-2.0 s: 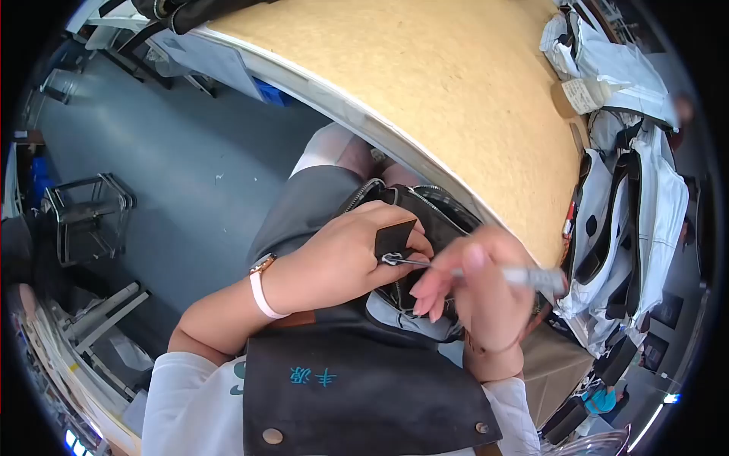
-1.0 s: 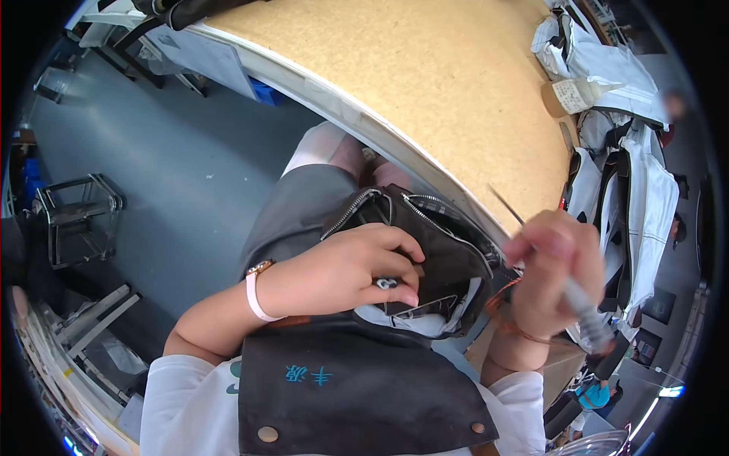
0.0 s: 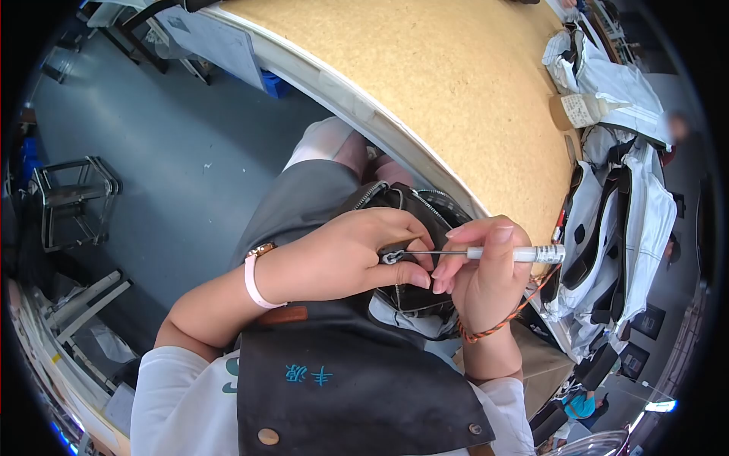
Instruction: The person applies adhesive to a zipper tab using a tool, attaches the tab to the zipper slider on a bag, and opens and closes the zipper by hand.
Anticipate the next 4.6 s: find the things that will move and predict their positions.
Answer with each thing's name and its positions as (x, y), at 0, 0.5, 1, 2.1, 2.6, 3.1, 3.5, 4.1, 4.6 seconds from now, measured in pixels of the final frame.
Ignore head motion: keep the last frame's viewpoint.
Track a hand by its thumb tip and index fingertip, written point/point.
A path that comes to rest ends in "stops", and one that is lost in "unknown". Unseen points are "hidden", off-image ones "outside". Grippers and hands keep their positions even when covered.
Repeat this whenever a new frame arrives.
white-handled screwdriver tool with orange cord: (484, 253) (480, 249) (477, 308) (453, 285) (419, 302) (423, 305) (502, 274) (507, 262) (493, 274)
dark brown backpack with leather tabs: (416, 256) (417, 259) (427, 255) (429, 235) (440, 234) (449, 234) (435, 243) (420, 245) (414, 242)
left hand: (416, 280)/(428, 261) (417, 278)/(430, 254) (409, 267)/(426, 249) (362, 216)/(364, 204) (364, 213)/(365, 201) (385, 212)/(383, 200) (388, 231)/(397, 223) (399, 258)/(412, 231) (377, 258)/(391, 252)
right hand: (503, 223)/(451, 243) (507, 218)/(450, 248) (428, 291)/(427, 282) (421, 261)/(407, 258) (390, 271)/(393, 260) (393, 273)/(401, 259) (458, 262)/(458, 252) (460, 253)/(463, 263) (449, 265)/(456, 273)

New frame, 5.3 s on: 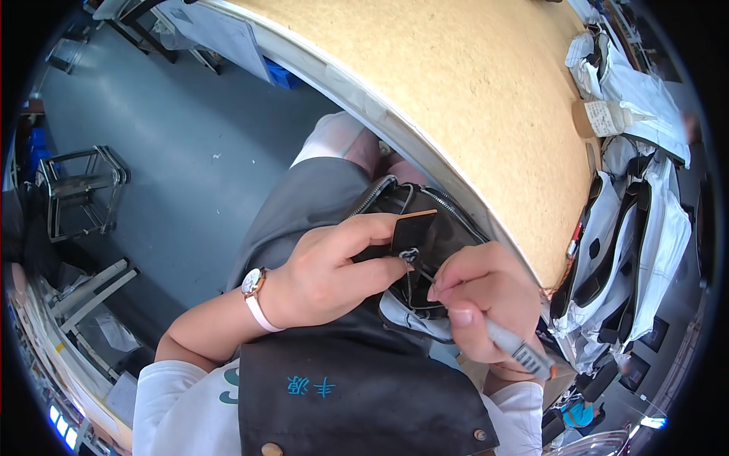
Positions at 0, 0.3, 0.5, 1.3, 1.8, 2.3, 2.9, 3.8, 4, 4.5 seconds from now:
white-handled screwdriver tool with orange cord: (487, 327) (430, 359) (423, 348) (490, 290) (481, 284) (502, 207) (489, 211) (468, 226) (488, 240) (524, 273)
dark brown backpack with leather tabs: (427, 256) (437, 252) (439, 252) (423, 268) (417, 270) (430, 264) (436, 270) (431, 270) (430, 270) (425, 264)
left hand: (387, 267)/(398, 261) (383, 264)/(401, 260) (385, 259)/(403, 252) (399, 257)/(405, 247) (400, 254)/(403, 243) (392, 259)/(403, 250) (391, 261)/(403, 257) (388, 262)/(404, 264) (400, 269)/(401, 262) (400, 272)/(394, 255)
right hand: (432, 302)/(450, 304) (392, 325)/(421, 319) (388, 323)/(418, 318) (423, 266)/(449, 274) (421, 255)/(441, 265) (484, 167)/(464, 217) (485, 165)/(466, 215) (479, 182)/(465, 221) (512, 189)/(480, 239) (477, 265)/(466, 278)

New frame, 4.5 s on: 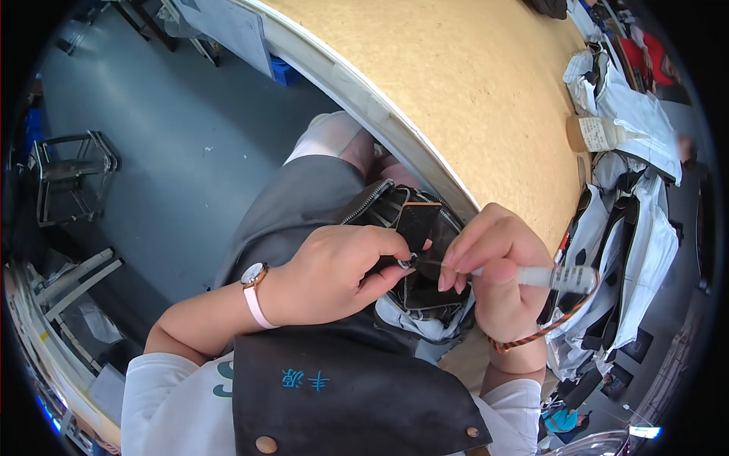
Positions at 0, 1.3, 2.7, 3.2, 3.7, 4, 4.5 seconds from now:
white-handled screwdriver tool with orange cord: (518, 275) (442, 367) (456, 354) (425, 353) (410, 317) (433, 328) (487, 314)
dark brown backpack with leather tabs: (419, 264) (411, 252) (410, 253) (415, 251) (429, 252) (430, 252) (420, 254)
left hand: (394, 272)/(391, 255) (396, 275)/(402, 256) (394, 266)/(394, 240) (390, 260)/(388, 234) (389, 254)/(388, 219) (391, 249)/(394, 218) (389, 261)/(389, 232)
right hand: (475, 265)/(463, 278) (376, 366)/(423, 329) (393, 356)/(425, 318) (376, 337)/(407, 317) (378, 315)/(400, 307) (384, 329)/(410, 314) (506, 352)/(444, 313)

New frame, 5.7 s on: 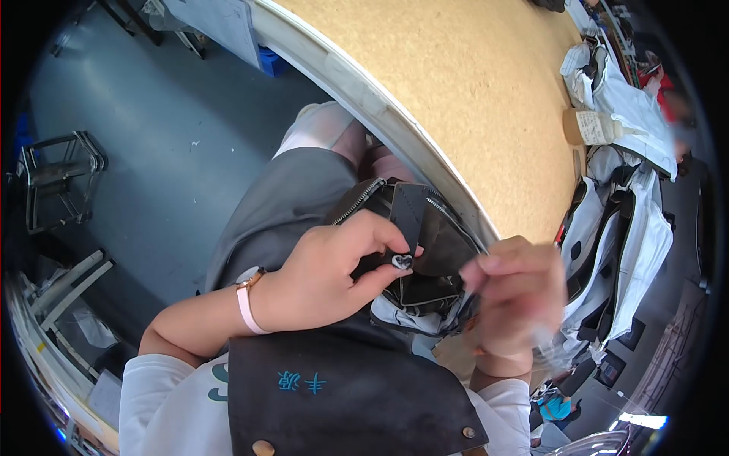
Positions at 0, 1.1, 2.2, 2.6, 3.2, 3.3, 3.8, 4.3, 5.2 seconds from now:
white-handled screwdriver tool with orange cord: (530, 323) (471, 255) (515, 260) (476, 226) (530, 330) (502, 332) (482, 333) (483, 340) (404, 353)
dark brown backpack with leather tabs: (424, 260) (410, 264) (415, 269) (416, 270) (430, 270) (430, 266) (431, 266) (430, 265) (438, 260)
left hand: (389, 270)/(388, 245) (392, 271)/(392, 242) (401, 280)/(404, 256) (407, 283)/(406, 258) (394, 277)/(394, 256) (395, 275)/(397, 251) (401, 277)/(401, 250) (392, 279)/(397, 257) (399, 276)/(399, 245)
right hand: (506, 323)/(485, 290) (499, 212)/(465, 272) (495, 248)/(448, 278) (509, 179)/(474, 238) (597, 370)/(504, 339) (548, 388)/(473, 333) (484, 378)/(445, 314) (486, 390)/(445, 328) (356, 365)/(404, 339)

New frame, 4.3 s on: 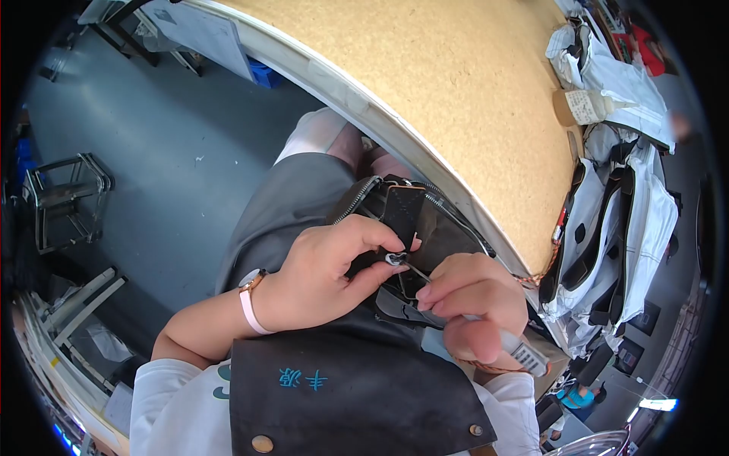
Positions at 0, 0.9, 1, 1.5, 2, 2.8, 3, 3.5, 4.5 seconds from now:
white-handled screwdriver tool with orange cord: (484, 326) (407, 344) (415, 345) (459, 354) (448, 342) (545, 216) (554, 199) stops
dark brown backpack with leather tabs: (421, 251) (429, 245) (431, 247) (433, 246) (440, 258) (461, 299) (470, 304) (447, 322) (367, 318)
left hand: (386, 268)/(387, 244) (393, 265)/(388, 233) (389, 267)/(388, 233) (390, 264)/(387, 232) (398, 247)/(406, 241) (396, 247)/(405, 191) (415, 249)/(432, 237) (387, 284)/(398, 286) (152, 257)/(247, 277)
right hand: (479, 369)/(437, 310) (354, 354)/(400, 326) (361, 349)/(407, 324) (409, 401)/(430, 328) (441, 373)/(459, 312) (603, 234)/(614, 201) (597, 366)/(640, 364) unknown

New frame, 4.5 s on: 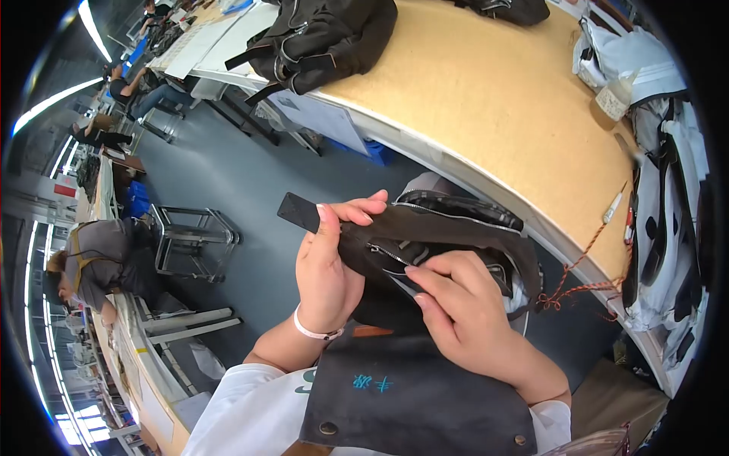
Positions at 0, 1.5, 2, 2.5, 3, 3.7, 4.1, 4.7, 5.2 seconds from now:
dark brown backpack with leather tabs: (433, 256) (237, 281) (394, 211) (422, 203) (423, 202) (424, 222) (379, 244) (381, 253) (378, 232)
left hand: (316, 207)/(365, 221) (362, 430)/(359, 403) (405, 380)/(392, 326) (397, 352)/(429, 328) (422, 342)/(436, 349) (372, 309)/(387, 296) (338, 318)/(337, 309) (346, 300)/(356, 294) (377, 287)/(379, 287)
right hand: (419, 304)/(416, 271) (217, 299)/(261, 313) (350, 287)/(439, 305) (337, 293)/(413, 293) (373, 292)/(398, 278) (456, 328)/(447, 309) (447, 353)/(422, 338) (430, 337)/(410, 327) (426, 303)/(408, 298)

